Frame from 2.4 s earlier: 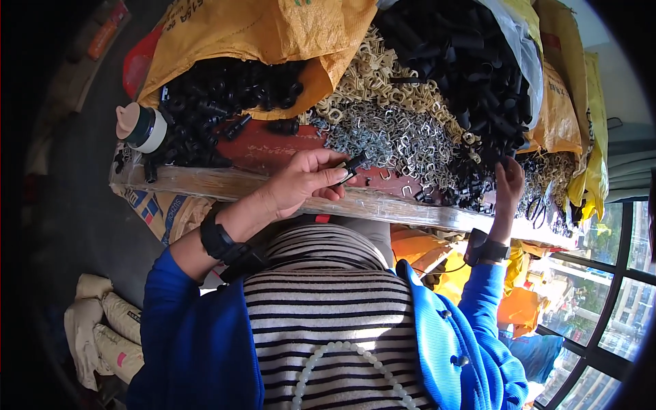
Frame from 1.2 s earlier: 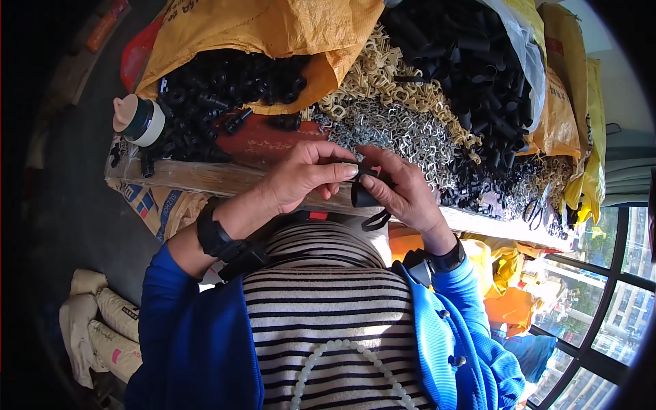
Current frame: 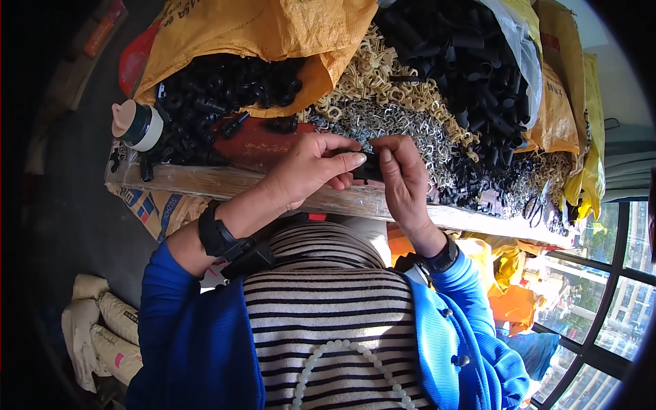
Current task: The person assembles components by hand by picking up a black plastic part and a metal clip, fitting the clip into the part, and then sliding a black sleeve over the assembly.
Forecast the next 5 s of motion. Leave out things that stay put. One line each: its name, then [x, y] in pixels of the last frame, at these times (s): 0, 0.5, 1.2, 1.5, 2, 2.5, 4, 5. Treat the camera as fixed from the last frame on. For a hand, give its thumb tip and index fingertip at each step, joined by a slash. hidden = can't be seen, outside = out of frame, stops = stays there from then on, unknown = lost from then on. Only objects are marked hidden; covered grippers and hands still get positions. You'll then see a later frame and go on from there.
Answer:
black sleeve with loop strap: [373, 169] [378, 191] [351, 198] [358, 199] [463, 293] hidden hidden hidden
black plastic core part: [281, 125] [281, 125] [281, 125] [281, 125] [289, 124] [273, 107] [339, 153] [354, 132]
left hand: [361, 159]/[363, 150] [365, 168]/[369, 154] [366, 125]/[383, 121] [364, 129]/[387, 116] [284, 131]/[290, 111] [262, 101]/[270, 88] [328, 160]/[344, 144] [369, 142]/[364, 145]
right hand: [385, 153]/[378, 144] [370, 230]/[341, 164] [338, 222]/[336, 186] [344, 221]/[341, 189] [470, 276]/[478, 275] [473, 226]/[476, 220] [381, 162]/[376, 165] [373, 153]/[371, 154]

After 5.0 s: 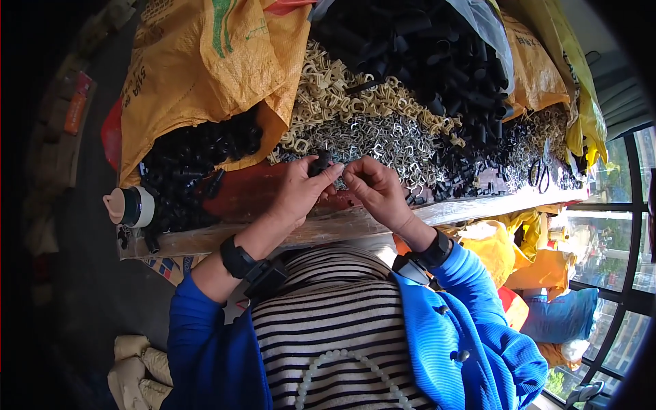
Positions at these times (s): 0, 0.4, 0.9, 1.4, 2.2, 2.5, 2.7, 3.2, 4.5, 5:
black plastic core part: [321, 164] [330, 163] [349, 183] [343, 201] [346, 189] [346, 192] [341, 188] [336, 184] [338, 174] [344, 181]
U-shaped metal clip: hidden hidden hidden hidden hidden hidden [400, 150] [411, 139] [353, 178] [351, 185]
left hand: [339, 168]/[337, 171] [332, 160]/[336, 155] [335, 180]/[348, 174] [341, 194]/[353, 188] [333, 189]/[348, 185] [332, 189]/[347, 188] [327, 185]/[341, 185] [322, 180]/[336, 180] [327, 176]/[338, 168] [331, 180]/[341, 175]
right hand: [347, 177]/[346, 178] [356, 175]/[358, 176] [354, 192]/[357, 190] [353, 202]/[358, 200] [377, 176]/[382, 168] [394, 156]/[398, 147] [400, 152]/[404, 149] [411, 140]/[409, 142] [358, 177]/[359, 179] [357, 181]/[363, 181]

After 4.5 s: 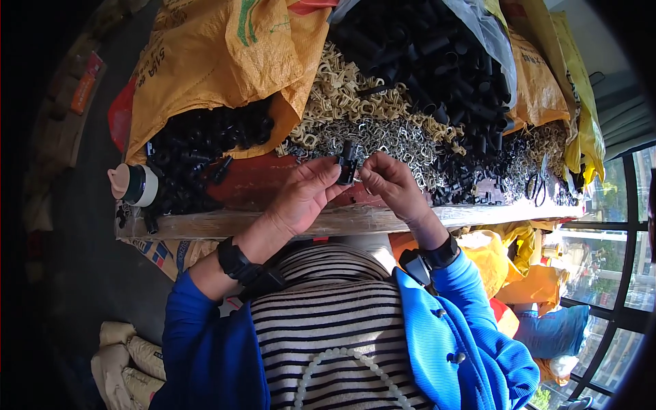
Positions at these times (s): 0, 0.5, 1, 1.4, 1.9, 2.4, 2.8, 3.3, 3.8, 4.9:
black plastic core part: [347, 164] [352, 171] [353, 177] [350, 174] [340, 176] [341, 174] [341, 174] [346, 174] [348, 177] [344, 180]
U-shaped metal clip: [358, 174] [357, 179] [354, 184] [350, 179] [342, 181] [343, 180] [343, 179] hidden hidden hidden
beige plastic clip: hidden hidden hidden hidden [436, 128] [417, 145] [387, 159] [357, 176] [353, 176] [347, 183]
left hand: [334, 168]/[345, 161] [337, 173]/[347, 169] [335, 175]/[348, 175] [338, 179]/[350, 179] [331, 178]/[342, 179] [331, 178]/[341, 177] [331, 178]/[340, 176] [335, 179]/[344, 177] [338, 179]/[348, 175] [337, 180]/[346, 181]
right hand: [363, 173]/[364, 176] [363, 176]/[368, 176] [363, 184]/[370, 181] [355, 187]/[365, 181] [436, 136]/[442, 129] [413, 145]/[414, 136] [389, 159]/[387, 153] [355, 182]/[358, 172] [351, 181]/[355, 170] [409, 196]/[420, 190]

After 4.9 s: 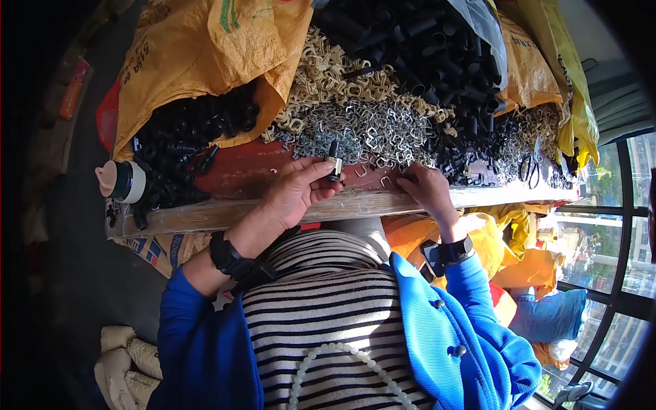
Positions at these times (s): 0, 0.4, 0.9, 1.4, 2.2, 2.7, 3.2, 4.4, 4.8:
black plastic core part: [333, 163] [328, 163] [337, 163] [338, 174] [328, 170] [328, 167] [315, 147] [330, 169] [319, 169]
beige plastic clip: [336, 166] [332, 166] [339, 168] [336, 170] [330, 173] [330, 173] [316, 153] hidden hidden
small black plastic button: [403, 176] [406, 156] [359, 169] [341, 175] [334, 176] [333, 175] [322, 155] hidden hidden
black sleeve with loop strap: hidden hidden hidden hidden [416, 86] [521, 108] [426, 113] [355, 170] [346, 182]
left hand: [325, 164]/[336, 164] [323, 164]/[331, 164] [329, 165]/[336, 165] [330, 167]/[342, 169] [322, 167]/[328, 157] [320, 167]/[324, 156] [308, 146]/[314, 139] [326, 159]/[334, 156] [324, 163]/[330, 155]
right hand: [401, 179]/[412, 173] [405, 154]/[405, 155] [370, 161]/[362, 153] [342, 171]/[343, 159] [420, 98]/[430, 84] [533, 129]/[527, 116] [450, 105]/[430, 92] [337, 190]/[340, 155] [333, 207]/[328, 155]

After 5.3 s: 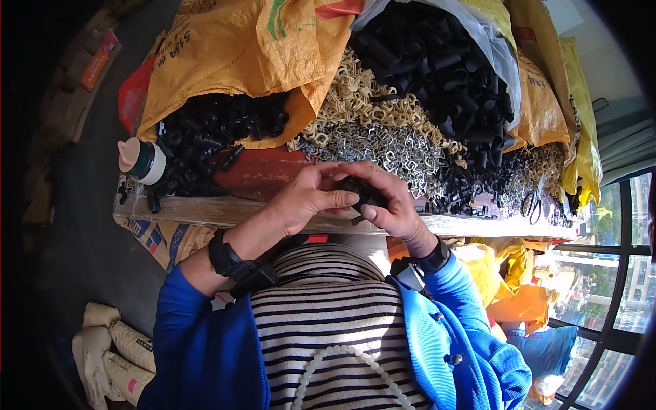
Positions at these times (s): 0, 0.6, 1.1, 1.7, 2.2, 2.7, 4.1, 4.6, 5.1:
black sleeve with loop strap: [363, 195] [367, 190] [454, 213] [467, 298] hidden hidden hidden hidden hidden
black plastic core part: hidden hidden hidden hidden hidden [226, 144] [346, 175] [350, 179] [339, 169]
left hand: [355, 193]/[358, 173] [355, 188]/[353, 160] [295, 165]/[299, 150] [230, 142]/[229, 129] [232, 156]/[233, 138] [227, 152]/[227, 134] [342, 166]/[348, 172] [344, 172]/[353, 176] [324, 171]/[336, 170]
right hand: [366, 221]/[344, 166] [380, 201]/[353, 150] [484, 209]/[455, 184] [479, 284]/[474, 286] [429, 204]/[429, 198] [383, 189]/[384, 185] [351, 177]/[352, 176] [359, 181]/[355, 177] [361, 193]/[357, 177]

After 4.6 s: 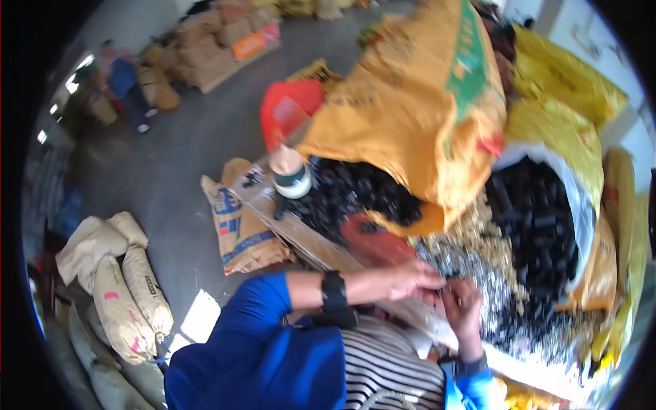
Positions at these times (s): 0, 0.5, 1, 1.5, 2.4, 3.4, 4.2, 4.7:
black plastic core part: [443, 285] [441, 274] [436, 280] [432, 288] [430, 289] [429, 283] [446, 272] [432, 261]
U-shaped metal clip: hidden hidden hidden hidden hidden [487, 294] [455, 280] [437, 269]
left hand: [442, 278]/[445, 283] [430, 270]/[438, 274] [427, 279]/[433, 281] [426, 283]/[433, 285] [423, 282]/[429, 288] [424, 278]/[429, 284] [441, 271]/[446, 276] [425, 262]/[427, 264]
right hand: [449, 289]/[449, 285] [447, 298]/[452, 286] [429, 306]/[432, 287] [430, 305]/[434, 292] [442, 306]/[448, 292] [487, 294]/[489, 290] [452, 282]/[452, 281] [434, 270]/[434, 275]

